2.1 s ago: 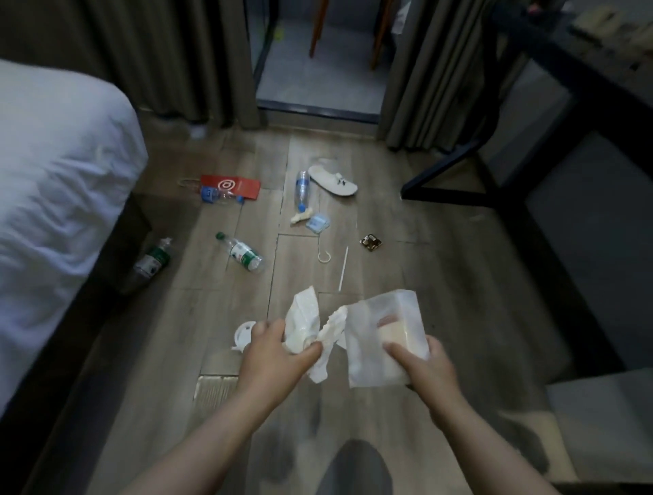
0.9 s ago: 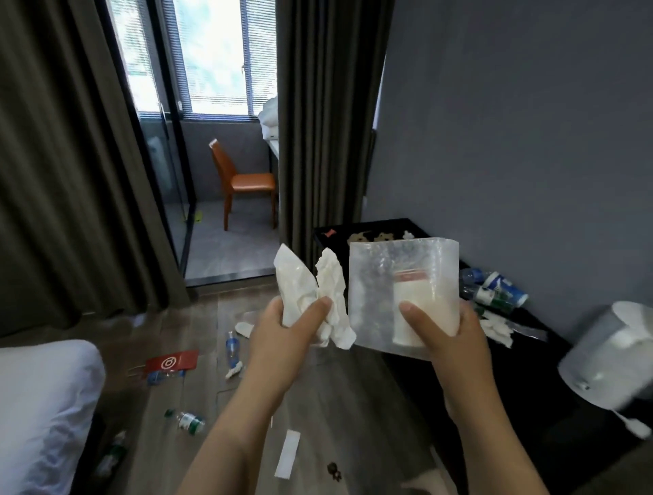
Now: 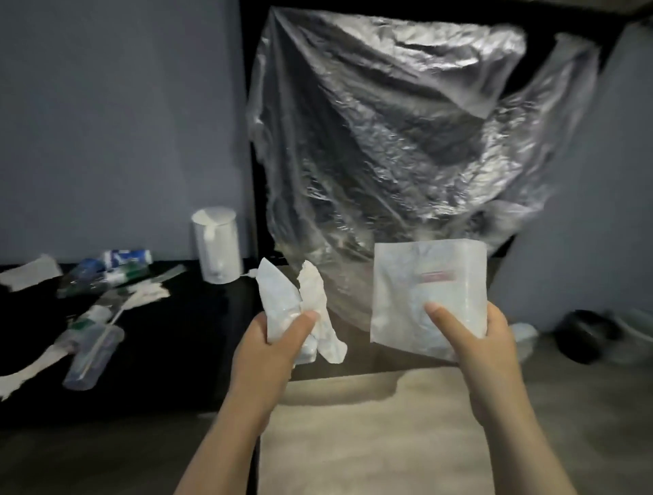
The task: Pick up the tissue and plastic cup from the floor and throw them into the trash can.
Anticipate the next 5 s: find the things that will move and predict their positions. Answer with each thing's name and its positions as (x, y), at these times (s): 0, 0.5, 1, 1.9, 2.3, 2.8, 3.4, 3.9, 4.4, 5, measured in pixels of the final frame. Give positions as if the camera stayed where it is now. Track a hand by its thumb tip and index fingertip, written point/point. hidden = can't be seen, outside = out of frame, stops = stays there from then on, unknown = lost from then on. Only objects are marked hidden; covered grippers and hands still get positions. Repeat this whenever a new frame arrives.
crumpled white tissue and wrapper: (300, 308) (629, 327) outside outside outside outside outside outside (629, 301) (630, 301)
translucent plastic pouch with red mark: (428, 297) outside outside outside outside outside outside outside outside (652, 306)
left hand: (308, 315)/(303, 314) outside/(617, 336) outside outside outside outside outside outside/(639, 271) (633, 302)/(615, 297) (609, 307)/(603, 308)
right hand: (426, 302)/(447, 291) outside outside outside outside outside outside outside outside (647, 313)/outside

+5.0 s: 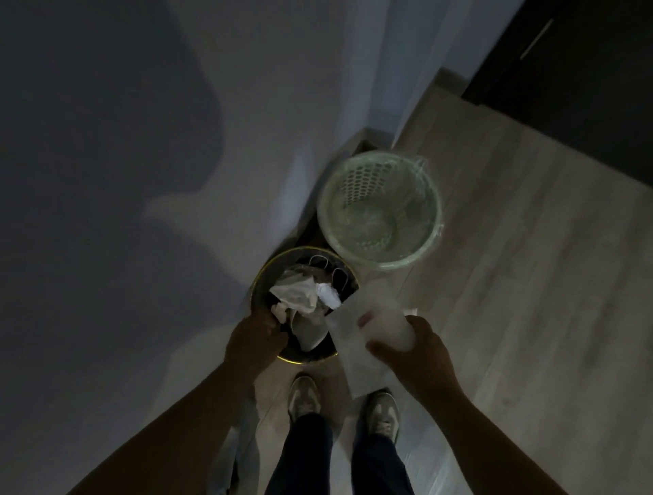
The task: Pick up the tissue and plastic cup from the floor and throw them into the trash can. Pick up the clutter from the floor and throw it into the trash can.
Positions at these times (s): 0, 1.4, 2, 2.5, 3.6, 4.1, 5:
translucent plastic pouch with red mark: (368, 335) (241, 448) hidden hidden hidden hidden hidden
left hand: (286, 331)/(277, 328) (179, 384)/(166, 331) unknown
right hand: (366, 343)/(394, 318) (403, 344)/(384, 235) unknown

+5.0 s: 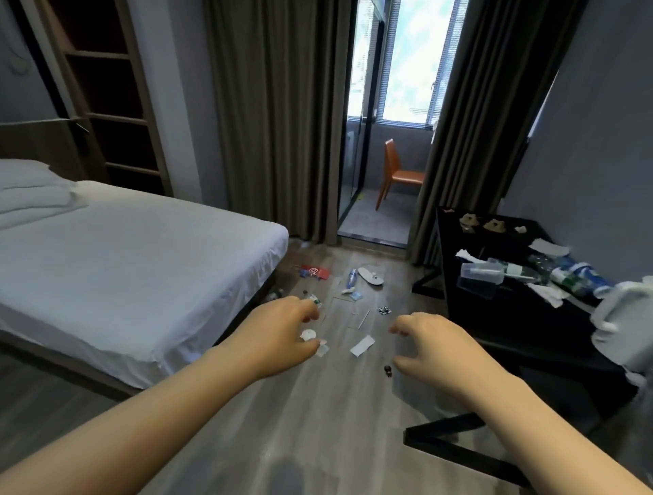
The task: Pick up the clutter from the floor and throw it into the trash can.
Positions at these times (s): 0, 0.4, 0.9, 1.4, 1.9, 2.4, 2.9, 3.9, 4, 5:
small brown bear figurine: (388, 371) (388, 371) (388, 371) (388, 371) (388, 371) (388, 371) (387, 369) (384, 366) (380, 362) (367, 349)
left hand: (321, 338)/(320, 314) (328, 278)/(328, 268) (323, 240)/(324, 236) (348, 232)/(348, 231) (363, 252)/(362, 253) (352, 302)/(352, 303) (350, 336)/(351, 335) (345, 341)/(348, 339) (344, 340)/(346, 338) (347, 320)/(347, 315)
right hand: (393, 351)/(384, 324) (381, 294)/(379, 280) (361, 256)/(362, 251) (378, 249)/(380, 249) (390, 265)/(391, 266) (378, 314)/(378, 314) (368, 343)/(370, 340) (379, 364)/(385, 362) (376, 360)/(381, 356) (372, 321)/(377, 317)

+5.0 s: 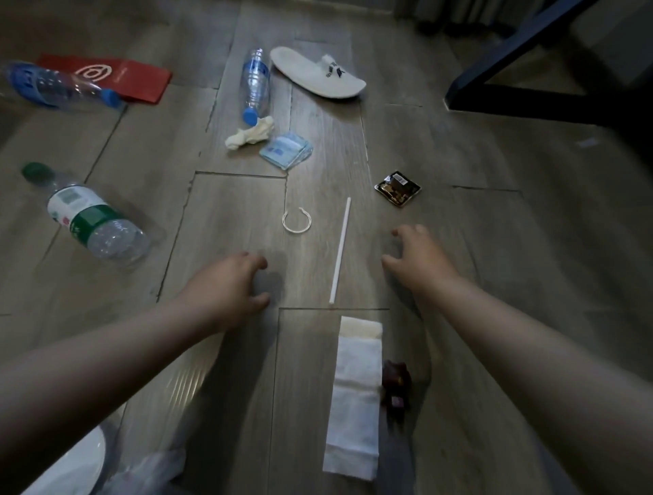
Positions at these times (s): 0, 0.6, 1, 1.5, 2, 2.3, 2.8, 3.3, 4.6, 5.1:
long white paper strip: (355, 396) (355, 396) (355, 396) (355, 396) (355, 396) (355, 396) (355, 396) (355, 396) (314, 321) (317, 328)
black and gold square tray: (398, 189) (399, 187) (400, 223) (416, 326) (427, 375) (422, 392) (436, 421) (336, 400) (312, 371) (319, 378)
white straw: (340, 250) (340, 250) (340, 250) (346, 245) (339, 382) (342, 491) (342, 491) (342, 491) (235, 404) (239, 410)
white plastic ring: (297, 220) (300, 218) (306, 242) (319, 259) (292, 369) (315, 416) (305, 423) (305, 423) (272, 420) (278, 417)
left hand: (274, 290)/(271, 257) (306, 259)/(305, 230) (318, 289)/(318, 258) (345, 313)/(340, 283) (309, 457)/(318, 388) (315, 486)/(332, 428) (262, 477)/(280, 430) (260, 460)/(276, 416) (152, 457)/(167, 417) (157, 457)/(171, 420)
right hand: (384, 255)/(394, 232) (371, 228)/(388, 206) (378, 268)/(391, 241) (389, 397)/(403, 342) (381, 448)/(399, 382) (418, 419)/(431, 376) (426, 444)/(437, 420) (359, 412)/(376, 413) (295, 392)/(307, 354) (307, 395)/(314, 370)

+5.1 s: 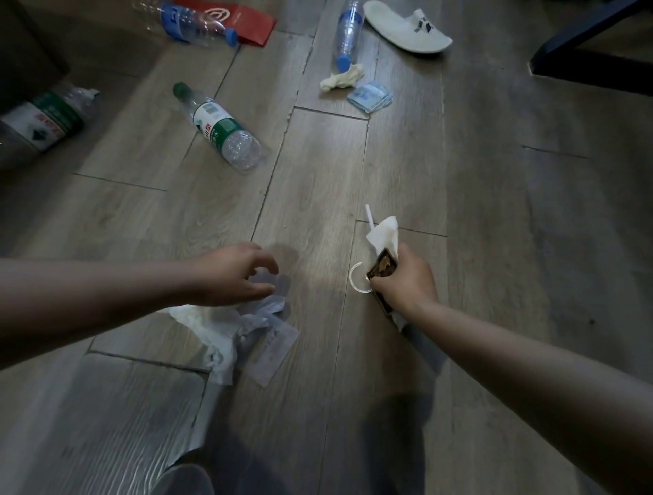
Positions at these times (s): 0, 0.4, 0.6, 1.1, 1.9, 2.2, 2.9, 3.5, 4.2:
long white paper strip: (385, 240) (376, 236) (385, 237) (389, 257) (403, 254) (407, 249) (406, 252) (411, 248) (422, 216)
black and gold square tray: (383, 275) (377, 269) (382, 276) (384, 299) (396, 297) (398, 293) (398, 297) (402, 293) (408, 259)
white straw: (370, 218) (356, 219) (360, 223) (356, 245) (381, 243) (386, 242) (388, 245) (392, 236) (406, 165)
white plastic ring: (360, 278) (355, 283) (355, 285) (348, 307) (363, 300) (365, 298) (365, 300) (368, 297) (375, 249)
white cup lid with tissue and clear wrapper: (235, 327) (235, 327) (235, 327) (239, 317) (236, 315) (232, 312) (230, 307) (236, 254) (277, 231)
left hand: (277, 286)/(282, 271) (256, 286)/(260, 273) (248, 291)/(247, 259) (269, 344)/(241, 262) (263, 326)/(251, 309) (257, 319)/(249, 300) (242, 310)/(244, 301) (240, 237)/(222, 224) (282, 222)/(274, 218)
right hand: (376, 278)/(384, 262) (369, 275)/(377, 262) (370, 278)/(380, 267) (365, 300)/(380, 287) (378, 295)/(392, 282) (380, 291)/(397, 281) (380, 295)/(398, 284) (383, 289)/(401, 281) (390, 253)/(401, 248)

